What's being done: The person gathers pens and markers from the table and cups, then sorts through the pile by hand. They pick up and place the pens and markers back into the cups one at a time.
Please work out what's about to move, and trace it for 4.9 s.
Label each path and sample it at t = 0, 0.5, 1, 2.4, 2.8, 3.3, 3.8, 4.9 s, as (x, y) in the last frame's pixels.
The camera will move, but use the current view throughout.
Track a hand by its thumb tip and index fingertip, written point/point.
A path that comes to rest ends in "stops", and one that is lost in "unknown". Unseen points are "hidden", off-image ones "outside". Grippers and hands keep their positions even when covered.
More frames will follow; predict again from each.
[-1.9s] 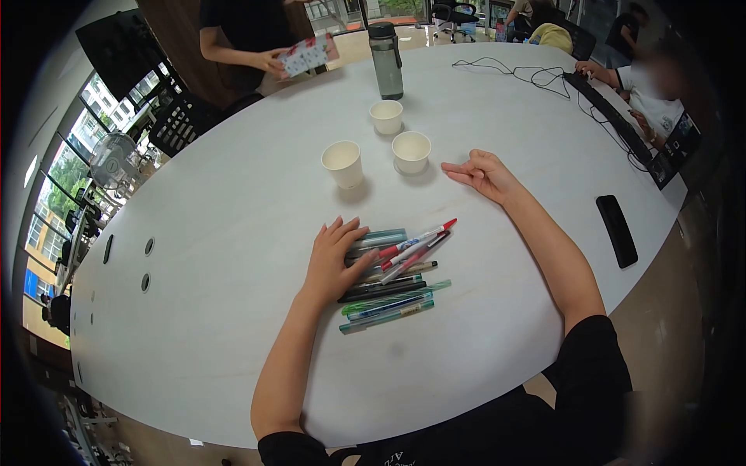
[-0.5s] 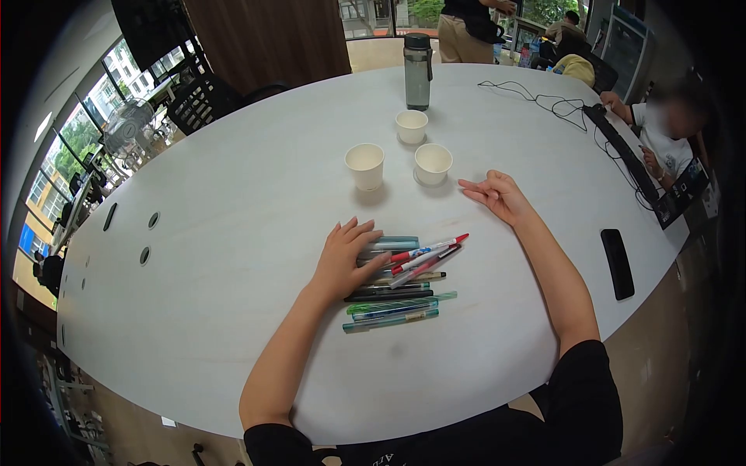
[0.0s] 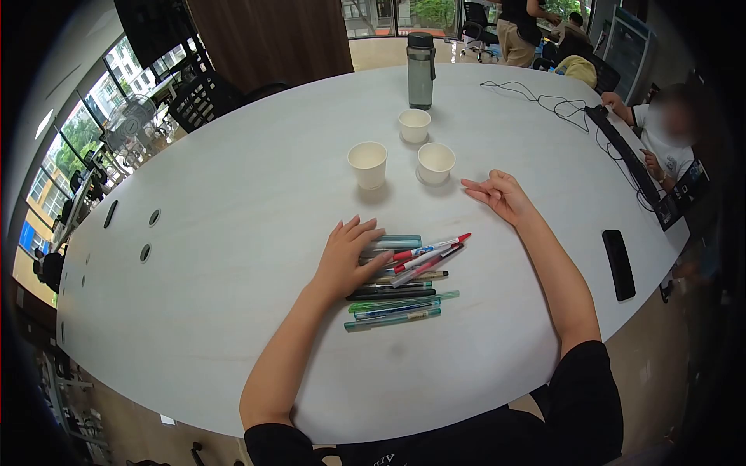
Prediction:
bunch of black and beige pens: (393, 290) (393, 290) (393, 290) (394, 291) (399, 275) (405, 296) (406, 296) (422, 264)
bunch of teal, green and blue pens: (394, 310) (394, 310) (394, 310) (404, 310) (404, 305) (405, 327) (409, 314) (417, 289)
white pen with red grip and blue print: (420, 250) (420, 250) (420, 250) (401, 254) (400, 248) (417, 255) (429, 246) (464, 233)
white pen with red cap: (436, 252) (436, 252) (436, 252) hidden hidden (460, 264) (477, 257) (490, 233)
pink and black pen with clear cap: (427, 266) (427, 266) (427, 266) (415, 275) hidden hidden hidden hidden
left hand: (387, 256)/(381, 232) (386, 256)/(380, 232) (386, 256)/(380, 232) (401, 336)/(379, 258) (405, 288)/(369, 230) (404, 311)/(371, 256) (402, 343)/(365, 273) (413, 281)/(404, 249)
right hand: (483, 182)/(500, 187) (484, 183)/(499, 189) (484, 184)/(497, 188) (408, 302)/(406, 237) (401, 283)/(407, 223) (427, 305)/(429, 252) (445, 313)/(446, 252) (480, 250)/(472, 233)

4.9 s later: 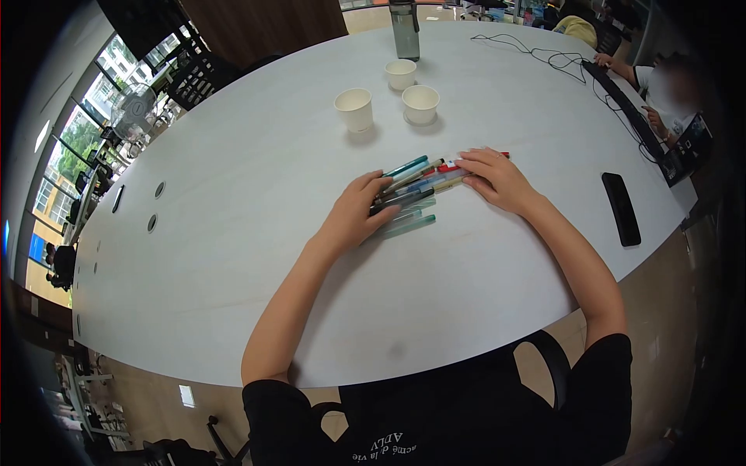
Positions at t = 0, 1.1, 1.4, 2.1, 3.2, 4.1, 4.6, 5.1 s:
bunch of black and beige pens: (408, 195) (381, 219) (384, 214) (389, 212) (368, 225) (397, 217) (431, 245) (475, 197)
bunch of teal, green and blue pens: (402, 218) (392, 244) stops
white pen with red grip and blue print: (450, 165) (428, 168) stops
left hand: (398, 209)/(389, 180) (366, 241)/(349, 230) (371, 241)/(353, 233) (345, 230)/(353, 216) (341, 236)/(335, 224) (374, 235)/(367, 239) (428, 278)/(427, 264) (388, 203)/(384, 196)
right hand: (467, 181)/(458, 164) (441, 222)/(430, 203) (441, 220)/(433, 201) (444, 213)/(433, 192) (483, 169)/(484, 159) (446, 227)/(450, 205) (434, 233)/(432, 231) (463, 194)/(469, 188)

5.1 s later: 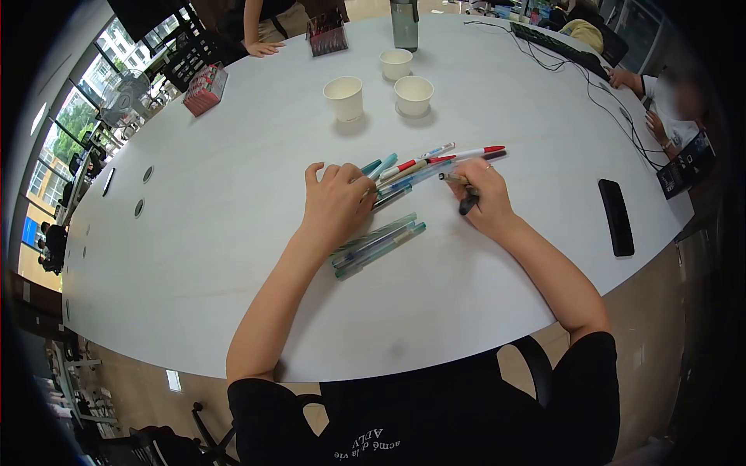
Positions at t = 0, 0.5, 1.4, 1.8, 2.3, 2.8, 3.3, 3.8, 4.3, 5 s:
bunch of black and beige pens: (464, 196) (423, 199) (422, 71) (417, 75) stops
bunch of teal, green and blue pens: (378, 246) (378, 246) (378, 246) (378, 246) (378, 246) (378, 246) (378, 246) (378, 246) (368, 244) (373, 227)
left hand: (372, 197)/(369, 190) (405, 204)/(397, 202) (332, 202)/(331, 192) (341, 211)/(337, 198) (344, 209)/(342, 196) (337, 203)/(335, 193) (343, 199)/(334, 183) (344, 193)/(337, 184) (341, 199)/(338, 180) (336, 221)/(347, 191)
right hand: (452, 192)/(458, 185) (428, 192)/(415, 179) (404, 73)/(409, 80) (400, 79)/(401, 81) (397, 78)/(401, 82) (424, 72)/(440, 77) (420, 176)/(421, 161) (403, 174)/(409, 167) (387, 251)/(387, 235) (403, 229)/(388, 218)

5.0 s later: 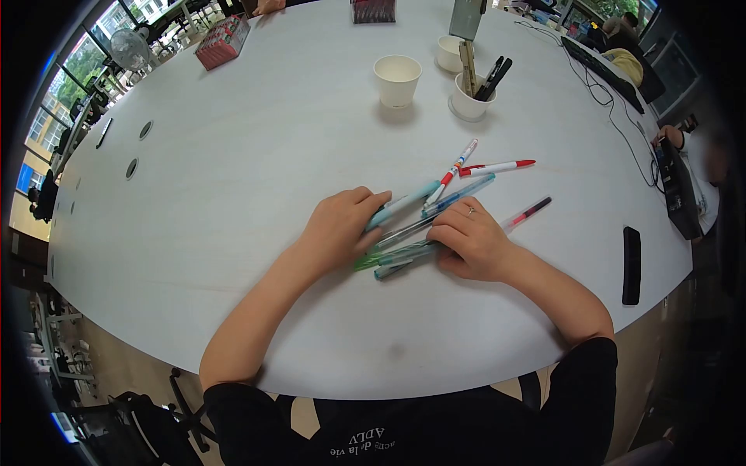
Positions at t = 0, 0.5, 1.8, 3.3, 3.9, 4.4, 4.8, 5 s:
bunch of teal, green and blue pens: (409, 240) (416, 233) (468, 252) (474, 245) (416, 293) (437, 253) (522, 169) outside
left hand: (371, 228)/(389, 196) (384, 237)/(411, 195) (401, 224)/(408, 224) (425, 316)/(405, 231) (453, 314)/(455, 289) (477, 285)/(479, 219) (449, 280)/(443, 192) (451, 280)/(451, 201)
right hand: (444, 250)/(434, 238) (446, 246)/(435, 221) (471, 221)/(472, 219) (451, 256)/(445, 242) (410, 303)/(390, 282) (416, 275)/(408, 253) (464, 178)/(465, 173) outside

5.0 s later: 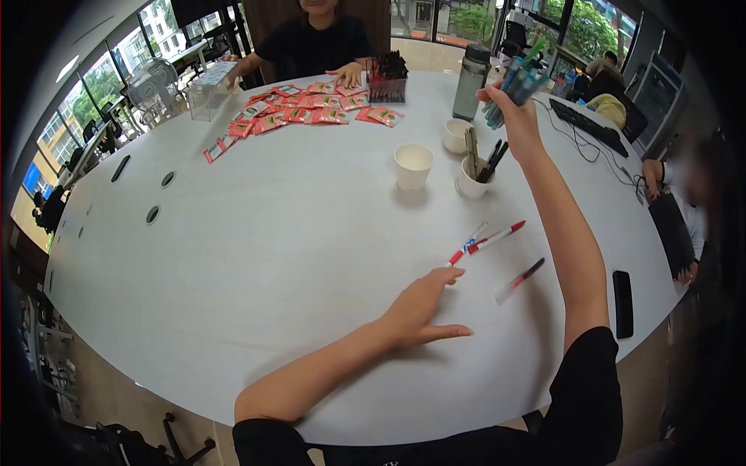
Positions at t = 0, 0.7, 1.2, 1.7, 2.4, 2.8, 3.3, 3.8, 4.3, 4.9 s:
bunch of teal, green and blue pens: (514, 89) (461, 101) (458, 123) stops
white pen with red grip and blue print: (467, 245) (467, 245) (467, 245) (467, 245) (467, 245) (467, 245) (467, 245) (467, 245) (472, 271) (478, 268)
left hand: (464, 336)/(462, 272) (466, 328)/(461, 279) (462, 326)/(466, 284) (466, 343)/(472, 282) (488, 416)/(472, 374) (484, 436)/(415, 383) (438, 420)/(444, 358) (469, 301)/(461, 264) (463, 295)/(472, 282) (464, 298)/(469, 281)
right hand: (490, 87)/(489, 87) (443, 113)/(446, 108) (488, 102)/(499, 96) (589, 326)/(615, 278) (536, 415)/(572, 338) (583, 396)/(624, 330) (559, 367)/(574, 330) (489, 282)/(485, 268) (486, 282)/(486, 265) (491, 274)/(492, 258)

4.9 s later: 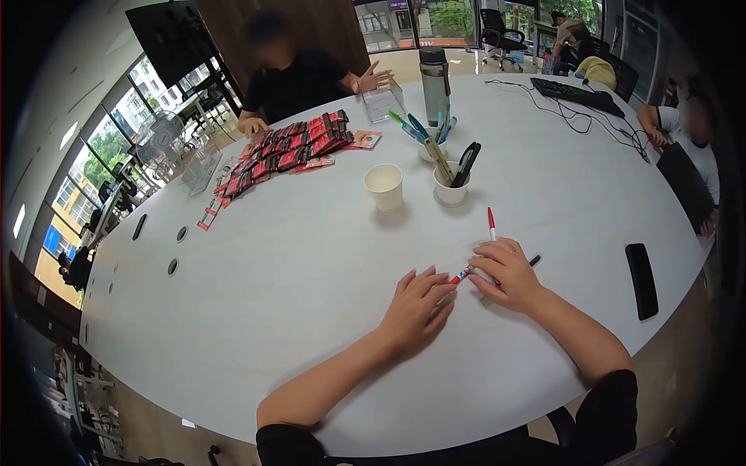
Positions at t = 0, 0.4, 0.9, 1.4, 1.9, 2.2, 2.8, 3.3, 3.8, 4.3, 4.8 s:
white pen with red grip and blue print: (462, 276) (457, 278) (452, 268) (429, 238) (457, 278) (467, 277) (441, 258) (460, 287) (468, 295) (486, 282) (336, 195)
white pen with red cap: (493, 236) (488, 238) (482, 242) (468, 265) (474, 278) (475, 282) (452, 258) (466, 292) (473, 301) (480, 278) (336, 204)
pink and black pen with clear cap: (530, 263) (530, 263) (530, 263) (530, 263) (530, 263) (530, 263) (495, 300) (473, 299) (481, 315) (498, 278) (335, 199)
left hand: (448, 309)/(451, 291) (442, 298)/(435, 283) (425, 274)/(426, 268) (413, 261)/(410, 255) (443, 290)/(437, 280) (444, 295)/(438, 281) (430, 281)/(419, 275) (447, 311)/(445, 294) (449, 313)/(446, 294) (451, 328)/(451, 272) (339, 181)/(357, 173)
right hand: (475, 280)/(473, 264) (481, 268)/(484, 246) (493, 266)/(485, 253) (490, 267)/(481, 264) (486, 282)/(475, 272) (492, 255)/(491, 250) (501, 290)/(495, 287) (496, 283)/(480, 270) (497, 292)/(491, 281) (494, 286)/(497, 275) (410, 280)/(414, 230)

